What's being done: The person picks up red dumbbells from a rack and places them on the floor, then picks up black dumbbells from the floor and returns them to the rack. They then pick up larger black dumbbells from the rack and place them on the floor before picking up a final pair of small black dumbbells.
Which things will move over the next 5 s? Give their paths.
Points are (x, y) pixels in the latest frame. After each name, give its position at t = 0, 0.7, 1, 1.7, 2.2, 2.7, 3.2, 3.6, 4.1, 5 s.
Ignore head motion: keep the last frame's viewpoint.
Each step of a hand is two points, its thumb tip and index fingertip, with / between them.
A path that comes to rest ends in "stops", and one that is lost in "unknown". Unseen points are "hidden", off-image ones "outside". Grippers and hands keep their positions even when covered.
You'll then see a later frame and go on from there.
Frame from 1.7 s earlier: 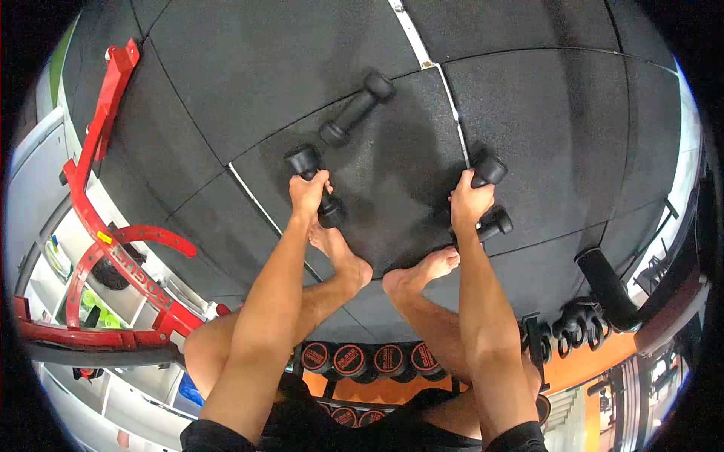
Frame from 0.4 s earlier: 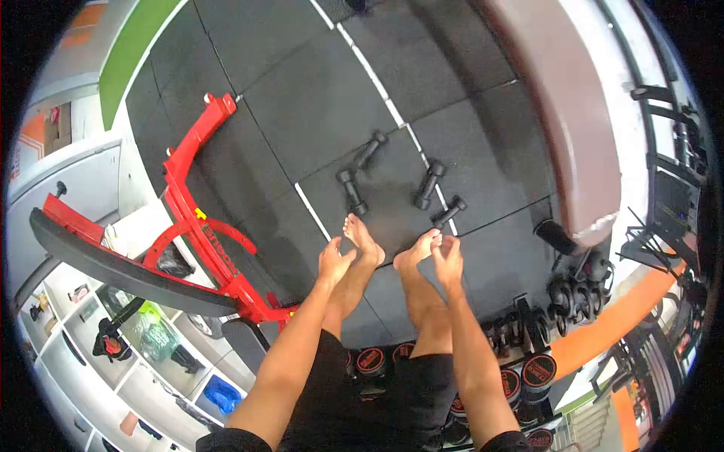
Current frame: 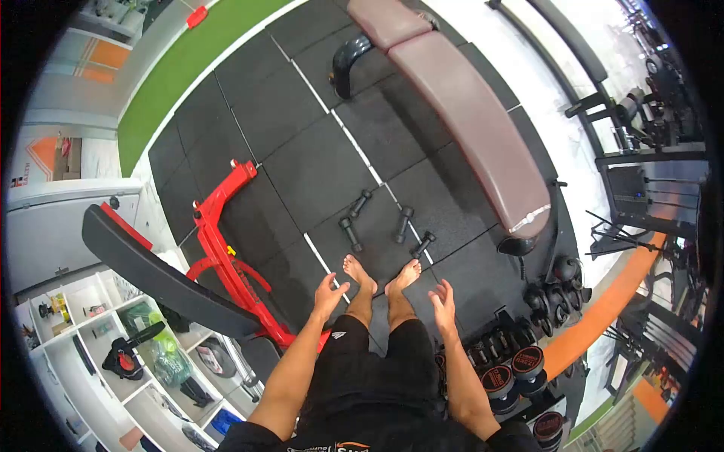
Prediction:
left hand: (348, 284)/(334, 272) (335, 324)/(331, 291) (344, 344)/(353, 317) (414, 439)/(429, 423) outside outside outside outside outside outside
right hand: (430, 293)/(443, 279) (409, 371)/(444, 348) (404, 411)/(441, 399) outside outside outside outside outside outside outside

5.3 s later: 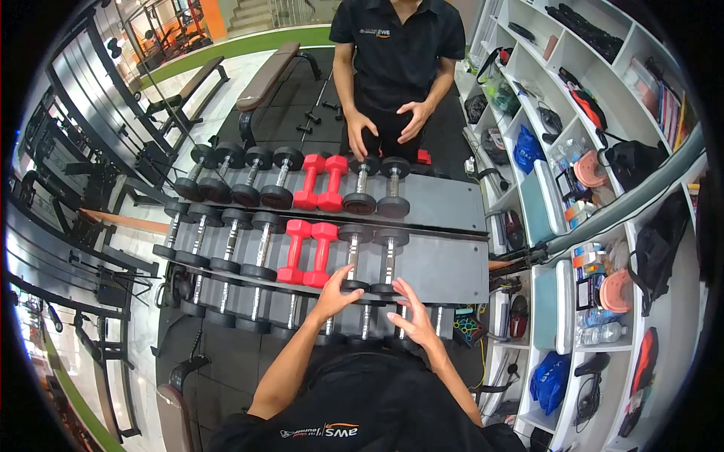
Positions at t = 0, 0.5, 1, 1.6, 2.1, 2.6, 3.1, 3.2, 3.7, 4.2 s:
left hand: (362, 293)/(353, 264) (366, 277)/(347, 245) (361, 274)/(346, 244) (360, 272)/(347, 244) (361, 274)/(346, 245) (362, 274)/(347, 245) (362, 273)/(347, 244) (361, 274)/(347, 245) (362, 274)/(347, 244) (364, 250)/(363, 256)
right hand: (389, 316)/(400, 278) (376, 283)/(387, 255) (376, 260)/(398, 250) (378, 247)/(379, 257) (379, 247)/(378, 257) (380, 247)/(379, 255) (380, 246)/(380, 256) (380, 246)/(381, 256) stops

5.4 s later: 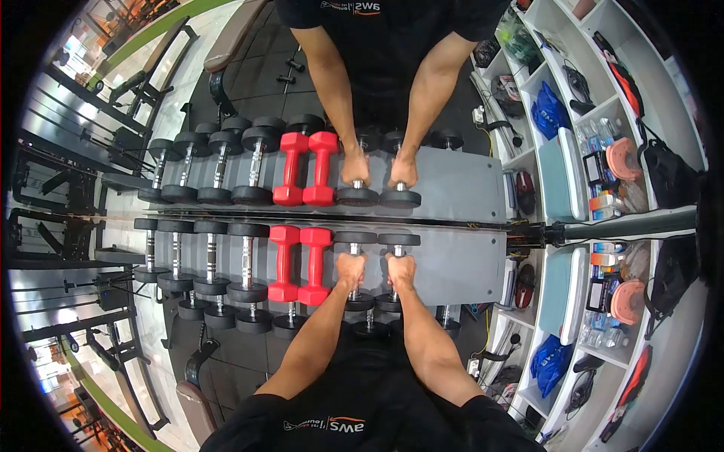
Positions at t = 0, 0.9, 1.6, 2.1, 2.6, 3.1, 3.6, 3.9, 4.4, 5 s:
round black 2.5 kg dumbbell with chrome handle: (354, 269) (353, 269) (353, 268) (352, 268) (354, 268) (355, 268) (355, 268) (355, 269) (353, 286) (299, 345)
left hand: (364, 256)/(361, 263) (360, 257)/(362, 265) (361, 256)/(362, 265) (362, 256)/(363, 266) (363, 256)/(362, 265) (365, 256)/(363, 266) (370, 257)/(362, 266) (366, 259)/(360, 266) (366, 275)/(356, 282) (321, 325)/(311, 334)

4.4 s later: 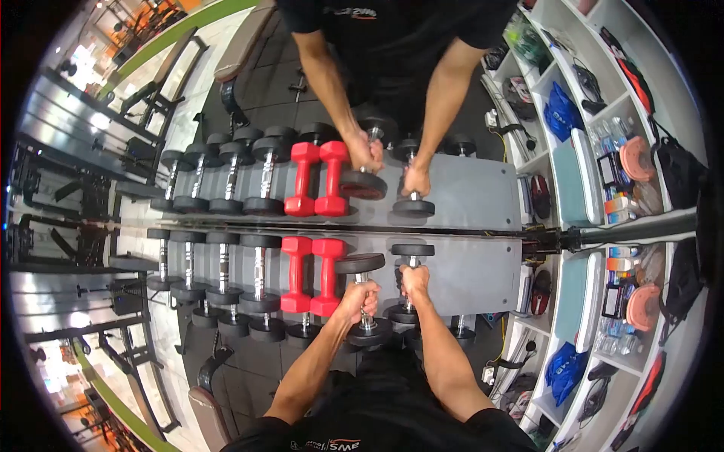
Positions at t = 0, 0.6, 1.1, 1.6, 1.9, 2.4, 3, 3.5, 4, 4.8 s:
round black 2.5 kg dumbbell with chrome handle: (364, 298) (319, 350) (268, 400) outside outside outside outside outside outside outside
round black 2.5 kg dumbbell with chrome handle: (411, 282) (408, 285) (366, 342) (290, 429) outside outside outside outside outside (250, 440)
left hand: (379, 287)/(368, 294) (332, 337)/(322, 346) (273, 389)/(268, 397) outside outside outside outside outside outside outside
right hand: (402, 267)/(403, 275) (397, 271)/(405, 277) (348, 332)/(362, 336) (271, 424)/(292, 427) outside outside outside outside outside (260, 445)/(253, 440)

